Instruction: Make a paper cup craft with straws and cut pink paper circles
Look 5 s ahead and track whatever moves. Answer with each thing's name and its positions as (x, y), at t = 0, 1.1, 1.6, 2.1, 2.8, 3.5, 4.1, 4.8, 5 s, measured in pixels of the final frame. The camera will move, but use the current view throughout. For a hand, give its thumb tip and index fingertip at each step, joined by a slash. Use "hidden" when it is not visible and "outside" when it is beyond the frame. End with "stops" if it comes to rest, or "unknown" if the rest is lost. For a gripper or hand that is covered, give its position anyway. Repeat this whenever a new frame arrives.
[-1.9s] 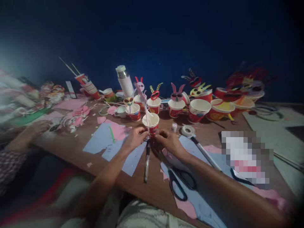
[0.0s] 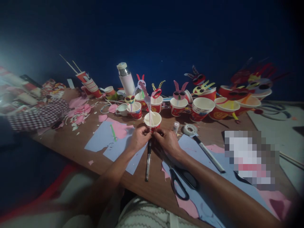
red paper cup with lilac bunny on pink straws: (152, 122) (148, 119) (148, 119) (147, 119) (148, 118) (144, 115) (148, 117) stops
left hand: (152, 133)/(152, 133) (149, 129)/(148, 131) (150, 130)/(150, 130) (150, 130)/(150, 130) (148, 127)/(147, 128) (143, 124)/(144, 124) (145, 125)/(146, 126) (144, 125)/(144, 127) (145, 127)/(145, 127)
right hand: (156, 132)/(154, 133) (154, 138)/(150, 131) (154, 139)/(150, 131) (154, 139)/(150, 131) (153, 141)/(149, 129) (153, 140)/(149, 132) (154, 140)/(149, 134) (155, 139)/(150, 133) (159, 132)/(154, 127)

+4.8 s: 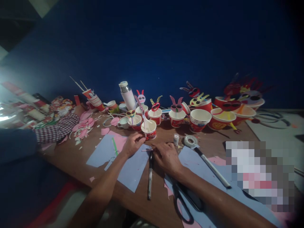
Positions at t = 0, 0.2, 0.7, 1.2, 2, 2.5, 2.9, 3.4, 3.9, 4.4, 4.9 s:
small translucent glue cap: hidden hidden (162, 145) (162, 145) (162, 145) (161, 145) (161, 145) (161, 145) (161, 145) (158, 150) (162, 156)
short pink straw piece: (147, 150) (147, 150) (147, 150) (147, 150) (147, 150) (146, 152) (144, 151) (143, 152) (144, 145) (146, 142) (147, 144)
left hand: (145, 138)/(145, 139) (146, 140)/(146, 140) (143, 139)/(145, 139) (141, 139)/(144, 136) (133, 137)/(134, 140) (148, 153)/(150, 152) (144, 152)/(147, 149) (145, 153)/(145, 152) (147, 146)/(145, 147) (145, 144)/(147, 142) (147, 146)/(151, 145)
right hand: (156, 152)/(151, 146) (159, 145)/(154, 140) (168, 133)/(164, 129) (168, 134)/(163, 130) (165, 137)/(162, 137) (162, 141)/(160, 143) (160, 145)/(158, 148) (156, 144)/(154, 146) (166, 154)/(164, 153) (158, 153)/(155, 152) (162, 161)/(162, 157)

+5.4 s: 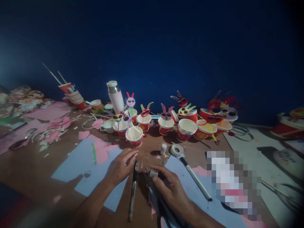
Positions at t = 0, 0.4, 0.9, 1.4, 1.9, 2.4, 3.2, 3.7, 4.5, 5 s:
red paper cup with lilac bunny on pink straws: (134, 136) (134, 136) (134, 136) (134, 136) (134, 136) (134, 137) (134, 145) (106, 147) (99, 138) (106, 134)
white glue stick: (163, 149) (163, 149) (162, 150) (147, 159) (151, 156) stops
short pink straw piece: (135, 155) (142, 155) (150, 155) (158, 155) stops
left hand: (134, 156)/(139, 152) (153, 157)/(154, 146) (162, 153)/(163, 148) (146, 163)/(148, 157) (148, 162)/(151, 151) (132, 144)/(123, 134) (132, 146)/(130, 134) (104, 151)/(101, 137) (100, 141)/(97, 132) (108, 138)/(105, 130)
right hand: (155, 177)/(150, 169) (157, 175)/(153, 172) (156, 177)/(152, 176) (157, 173)/(157, 171) stops

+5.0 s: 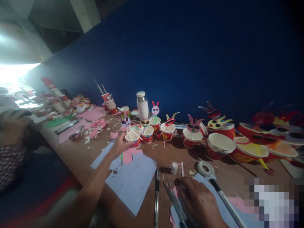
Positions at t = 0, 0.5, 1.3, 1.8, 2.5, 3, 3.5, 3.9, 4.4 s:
red paper cup with yellow sunglasses face: (147, 134) (147, 134) (147, 134) (147, 134) (147, 134) (148, 133) (150, 147) (149, 140) (153, 135)
left hand: (134, 141)/(132, 134) (135, 142)/(132, 133) (148, 185)/(152, 184) unknown

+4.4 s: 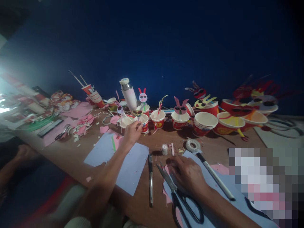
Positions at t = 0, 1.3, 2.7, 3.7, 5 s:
left hand: (142, 125)/(143, 123) (140, 137)/(141, 133) (163, 150)/(163, 147) (161, 154)/(164, 151) (161, 153)/(163, 148)
right hand: (173, 165)/(171, 164) (173, 166)/(170, 164) (170, 163)/(170, 160) (174, 156)/(172, 175) (170, 160)/(170, 168)

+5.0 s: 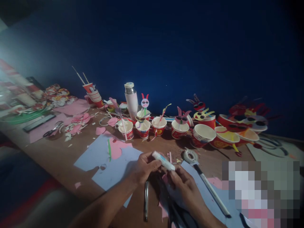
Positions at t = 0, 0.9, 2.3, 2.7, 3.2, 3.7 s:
white glue stick: (163, 160) (164, 161) (155, 141) (160, 142) stops
left hand: (161, 162)/(163, 157) (163, 162)/(164, 158) (156, 143)/(157, 138) (161, 145)/(162, 142) (148, 158)/(147, 162) (147, 180)/(144, 184)
right hand: (171, 171)/(170, 179) (175, 168)/(172, 179) (155, 212)/(165, 224) (153, 214)/(165, 225) (167, 180)/(174, 192) (167, 193)/(170, 196)

